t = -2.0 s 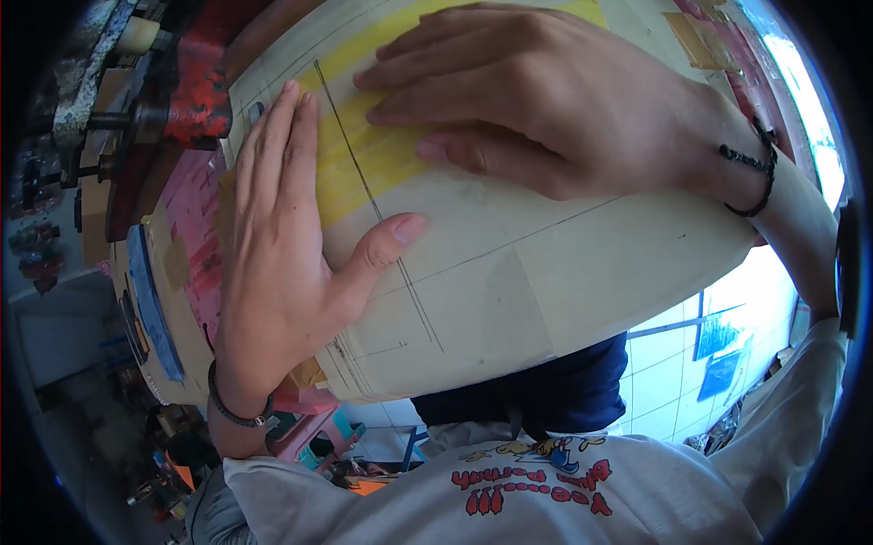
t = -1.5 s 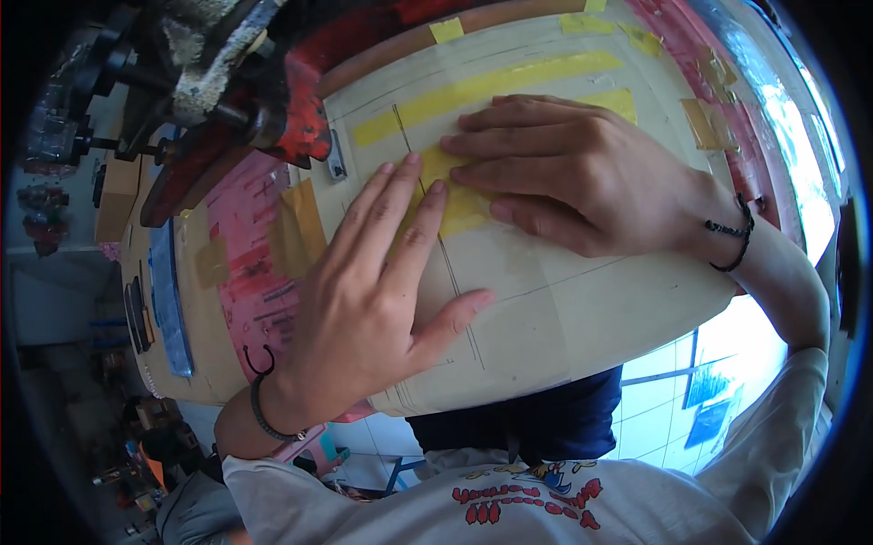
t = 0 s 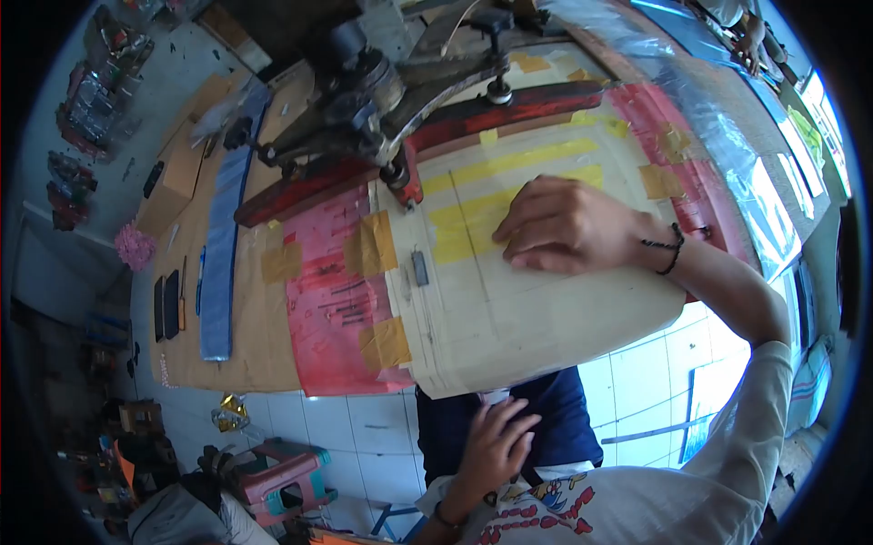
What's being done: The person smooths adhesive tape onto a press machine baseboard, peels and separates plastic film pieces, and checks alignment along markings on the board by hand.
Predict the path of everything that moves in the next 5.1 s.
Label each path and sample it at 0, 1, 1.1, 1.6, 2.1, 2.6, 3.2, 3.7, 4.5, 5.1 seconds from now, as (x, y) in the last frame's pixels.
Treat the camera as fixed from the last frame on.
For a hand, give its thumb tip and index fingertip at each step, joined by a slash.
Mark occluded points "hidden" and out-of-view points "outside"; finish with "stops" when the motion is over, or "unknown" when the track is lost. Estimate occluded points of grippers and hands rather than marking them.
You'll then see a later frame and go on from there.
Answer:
left hand: (528, 436)/(533, 417) (465, 381)/(451, 343) (465, 380)/(450, 342) (470, 381)/(454, 344) (466, 381)/(454, 345) (463, 380)/(453, 345) (466, 386)/(458, 351) (467, 383)/(457, 354) (478, 386)/(470, 367) (476, 381)/(471, 366)
right hand: (525, 262)/(518, 251) (522, 287)/(485, 249) (522, 287)/(485, 249) (519, 265)/(487, 226) unknown

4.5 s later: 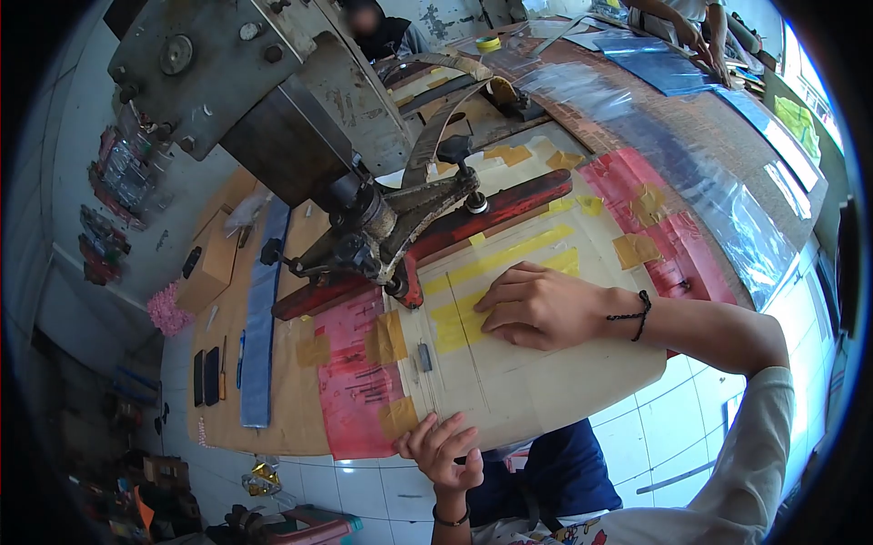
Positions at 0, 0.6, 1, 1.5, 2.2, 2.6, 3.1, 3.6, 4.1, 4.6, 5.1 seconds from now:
left hand: (477, 448)/(471, 433) (476, 445)/(472, 433) (477, 442)/(472, 429) (487, 440)/(471, 428) (487, 440)/(473, 429) (487, 441)/(472, 428) (485, 441)/(473, 428) (486, 443)/(474, 429) (458, 445)/(461, 420) (531, 355)/(515, 327) (524, 345)/(509, 326)
right hand: (506, 336)/(498, 328) (509, 334)/(498, 329) (507, 335)/(497, 328) (506, 334)/(491, 323) (504, 334)/(487, 318) (504, 334)/(486, 320) (503, 335)/(486, 321) (499, 340)/(473, 311) (502, 330)/(480, 293) (519, 318)/(505, 297) (523, 323)/(515, 305)

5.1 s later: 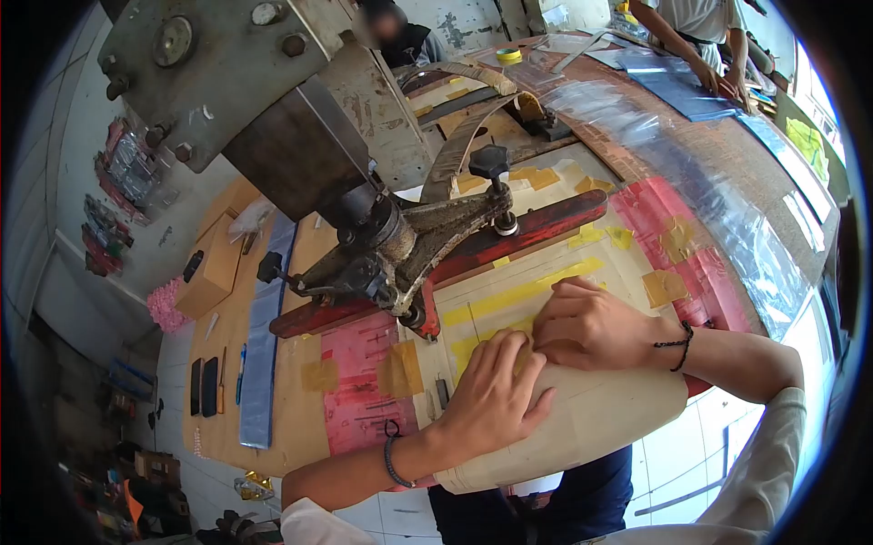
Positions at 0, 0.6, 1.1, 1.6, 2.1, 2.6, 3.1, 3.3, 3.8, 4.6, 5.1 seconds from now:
clear plastic film piece: hidden (543, 347) (567, 344) (559, 349) (554, 344) (541, 327) (542, 336) (537, 336) stops
left hand: (549, 386)/(536, 367) (550, 396)/(541, 358) (544, 380)/(547, 337) (547, 378)/(550, 355) (540, 368)/(529, 336) (537, 360)/(512, 306) (517, 339)/(527, 329) (511, 341)/(519, 319) (509, 341)/(505, 309) (500, 339)/(491, 313) (524, 350)/(510, 330)
right hand: (550, 363)/(542, 343) (549, 359)/(543, 337) (565, 334)/(562, 328) (553, 368)/(541, 355) (555, 354)/(553, 336) (549, 333)/(549, 303) (553, 308)/(541, 288) (555, 309)/(538, 296) (556, 336)/(529, 319) (559, 319)/(535, 304) (551, 322)/(546, 325)

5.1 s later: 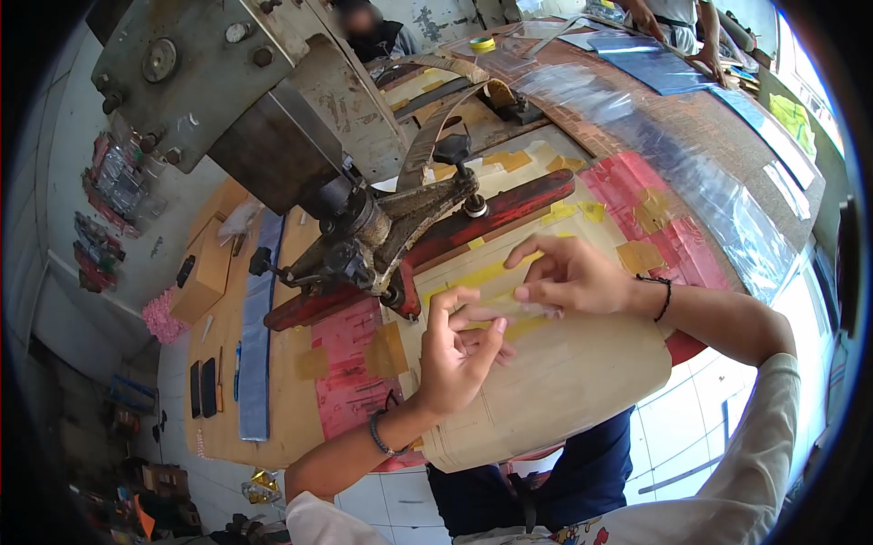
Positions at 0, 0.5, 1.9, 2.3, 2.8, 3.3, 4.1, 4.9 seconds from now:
clear plastic film piece: (507, 308) (535, 343) (521, 332) (532, 309) (529, 313) (509, 319) (496, 319) (482, 325)
left hand: (497, 321)/(483, 303) (506, 320)/(506, 328) (487, 306)/(482, 329) (550, 382)/(537, 319) (550, 382)/(523, 314) (539, 388)/(499, 326) (532, 390)/(478, 311) (506, 392)/(456, 306)
right hand: (522, 293)/(519, 297) (529, 319)/(526, 312) (548, 287)/(545, 287) (546, 291)/(538, 286) (544, 284)/(529, 273) (528, 339)/(500, 299) (523, 335)/(494, 295) (523, 360)/(492, 315)

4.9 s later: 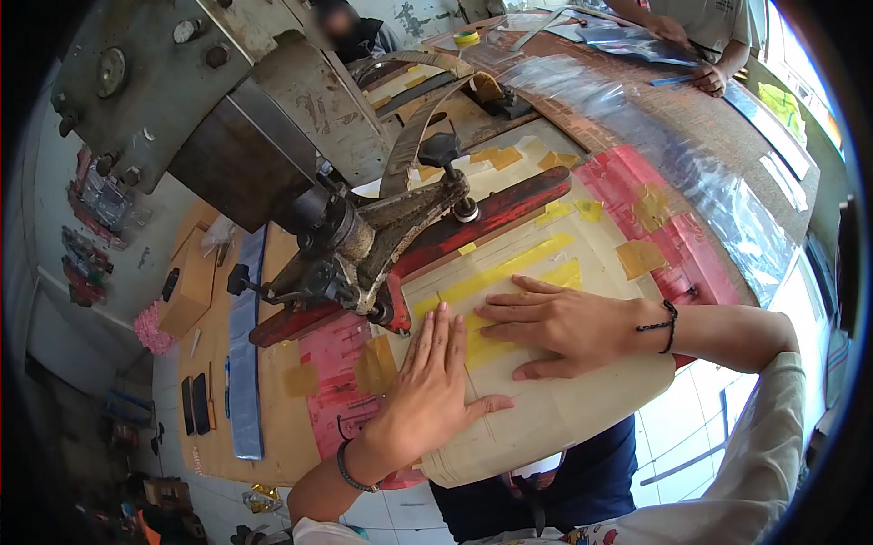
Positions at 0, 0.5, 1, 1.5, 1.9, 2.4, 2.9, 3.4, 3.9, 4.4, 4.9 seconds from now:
clear plastic film piece: (477, 337) (475, 354) (474, 354) (478, 356) (479, 356) (478, 357) (477, 357) (476, 356) (476, 355) (477, 356) (477, 347)
left hand: (506, 405)/(449, 318) (511, 406)/(459, 315) (505, 408)/(456, 316) (511, 422)/(462, 322) stops
right hand: (522, 374)/(487, 326) (513, 418)/(484, 346) (516, 419)/(486, 355) (517, 409)/(486, 355) stops

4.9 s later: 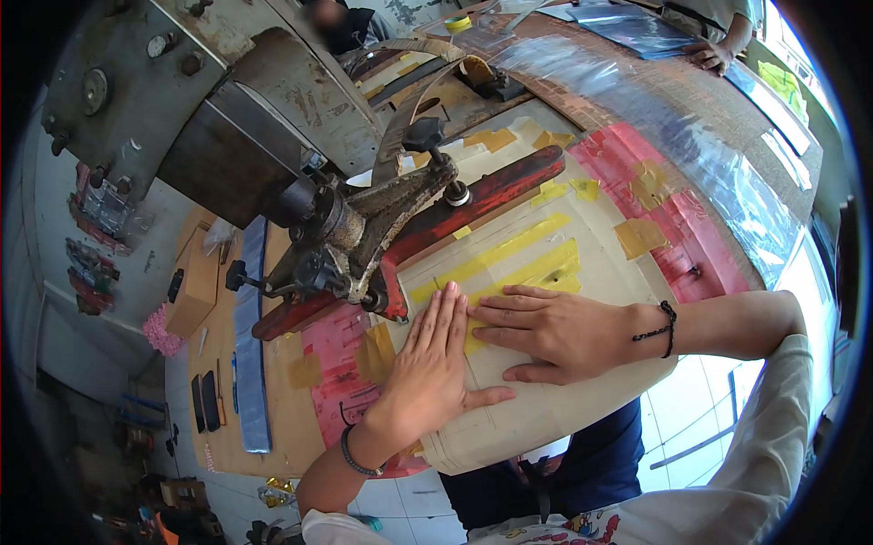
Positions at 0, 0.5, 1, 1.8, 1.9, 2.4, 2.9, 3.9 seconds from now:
right hand: (512, 375)/(481, 330) (520, 382)/(487, 344) (522, 387)/(487, 349) (517, 376)/(485, 335) (523, 372)/(489, 333) (513, 362)/(478, 319) (510, 359)/(476, 314) unknown

